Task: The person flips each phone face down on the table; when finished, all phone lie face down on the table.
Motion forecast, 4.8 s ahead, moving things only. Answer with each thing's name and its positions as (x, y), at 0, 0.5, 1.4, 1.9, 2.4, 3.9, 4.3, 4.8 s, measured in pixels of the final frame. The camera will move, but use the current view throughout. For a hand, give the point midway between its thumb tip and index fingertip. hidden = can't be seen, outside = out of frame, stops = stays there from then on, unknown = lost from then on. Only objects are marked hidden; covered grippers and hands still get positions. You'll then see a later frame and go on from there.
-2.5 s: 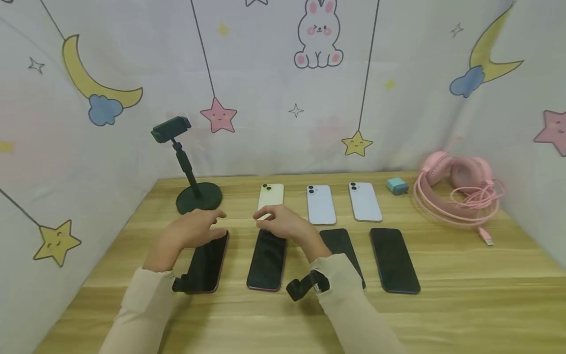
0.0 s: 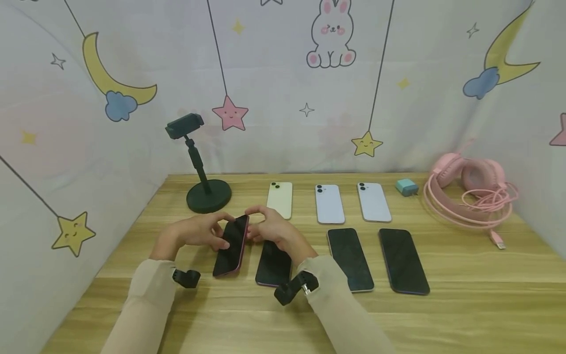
left hand: (229, 232) (233, 229) (238, 225) (238, 224) (234, 223) (211, 239) stops
right hand: (244, 222) (242, 218) (241, 216) (240, 215) (236, 220) (233, 232) stops

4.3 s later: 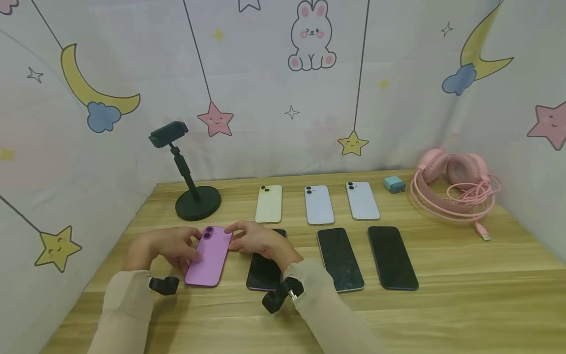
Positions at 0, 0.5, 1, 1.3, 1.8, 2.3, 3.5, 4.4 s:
pink smartphone: (265, 265) (265, 265) (265, 265) (265, 265) (265, 265) (265, 265) (265, 265) (275, 253)
left hand: (200, 249) (201, 247) (213, 241) (218, 241) (230, 244) (245, 245) (258, 243) (267, 233)
right hand: (223, 239) (224, 239) (232, 235) (239, 232) (248, 234) (264, 233) (274, 236) (280, 223)

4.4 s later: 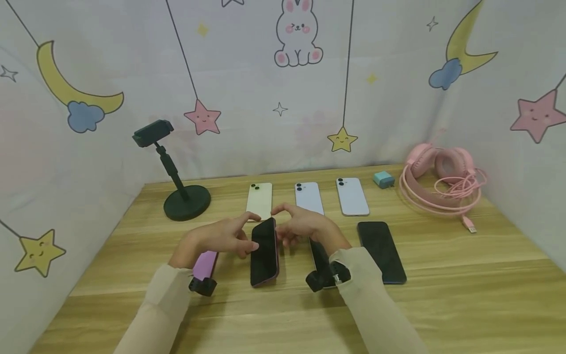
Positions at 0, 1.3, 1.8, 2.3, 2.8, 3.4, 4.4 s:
pink smartphone: (264, 252) (260, 248) (256, 249) (253, 251) (254, 252) (257, 253) (257, 257)
left hand: (256, 231) (261, 222) (257, 225) (251, 231) (248, 238) (251, 243) (252, 245)

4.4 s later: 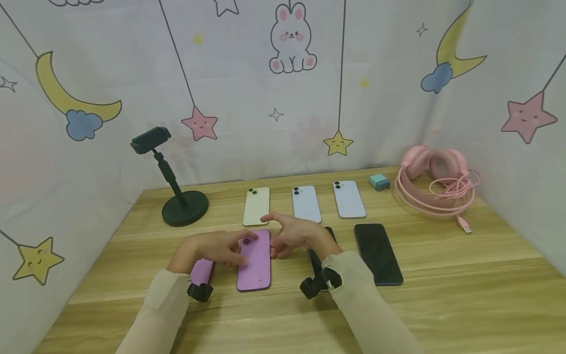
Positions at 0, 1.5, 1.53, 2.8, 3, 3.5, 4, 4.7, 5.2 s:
white smartphone: (317, 262) (317, 262) (317, 262) (317, 262) (317, 262) (331, 260) (330, 257) (329, 254) (326, 253)
left hand: (249, 249) (276, 244) (276, 244) (298, 248) (301, 249) (307, 253) (311, 248) (316, 236) (319, 235)
right hand: (261, 231) (298, 224) (299, 225) (324, 229) (328, 231) (326, 233) (327, 228) (322, 219) (317, 214)

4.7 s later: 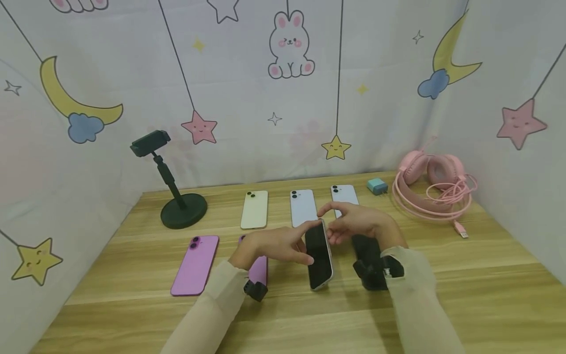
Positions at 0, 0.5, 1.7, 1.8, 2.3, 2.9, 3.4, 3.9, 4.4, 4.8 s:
white smartphone: (318, 255) (314, 254) (306, 255) (305, 255) (302, 256) (306, 258) (309, 258) stops
left hand: (313, 239) (315, 238) (306, 246) (303, 247) (294, 250) (292, 255) (294, 257) stops
right hand: (318, 222) (314, 217) (305, 224) (306, 225) (306, 231) (310, 231) (313, 232) stops

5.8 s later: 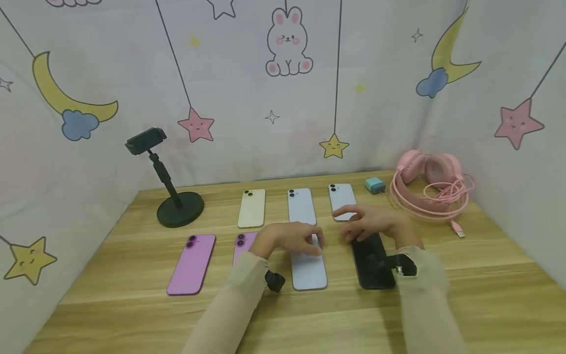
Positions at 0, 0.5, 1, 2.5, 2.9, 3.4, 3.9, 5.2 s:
blue smartphone: (371, 259) (371, 259) (371, 259) (374, 254) (375, 249) (375, 243) (377, 244) (373, 247)
left hand: (316, 249) (330, 250) (339, 250) (356, 262) (356, 259) (358, 258) (360, 244) (358, 235)
right hand: (333, 222) (349, 221) (362, 223) (372, 223) (371, 214) (366, 213) (361, 217) (352, 224)

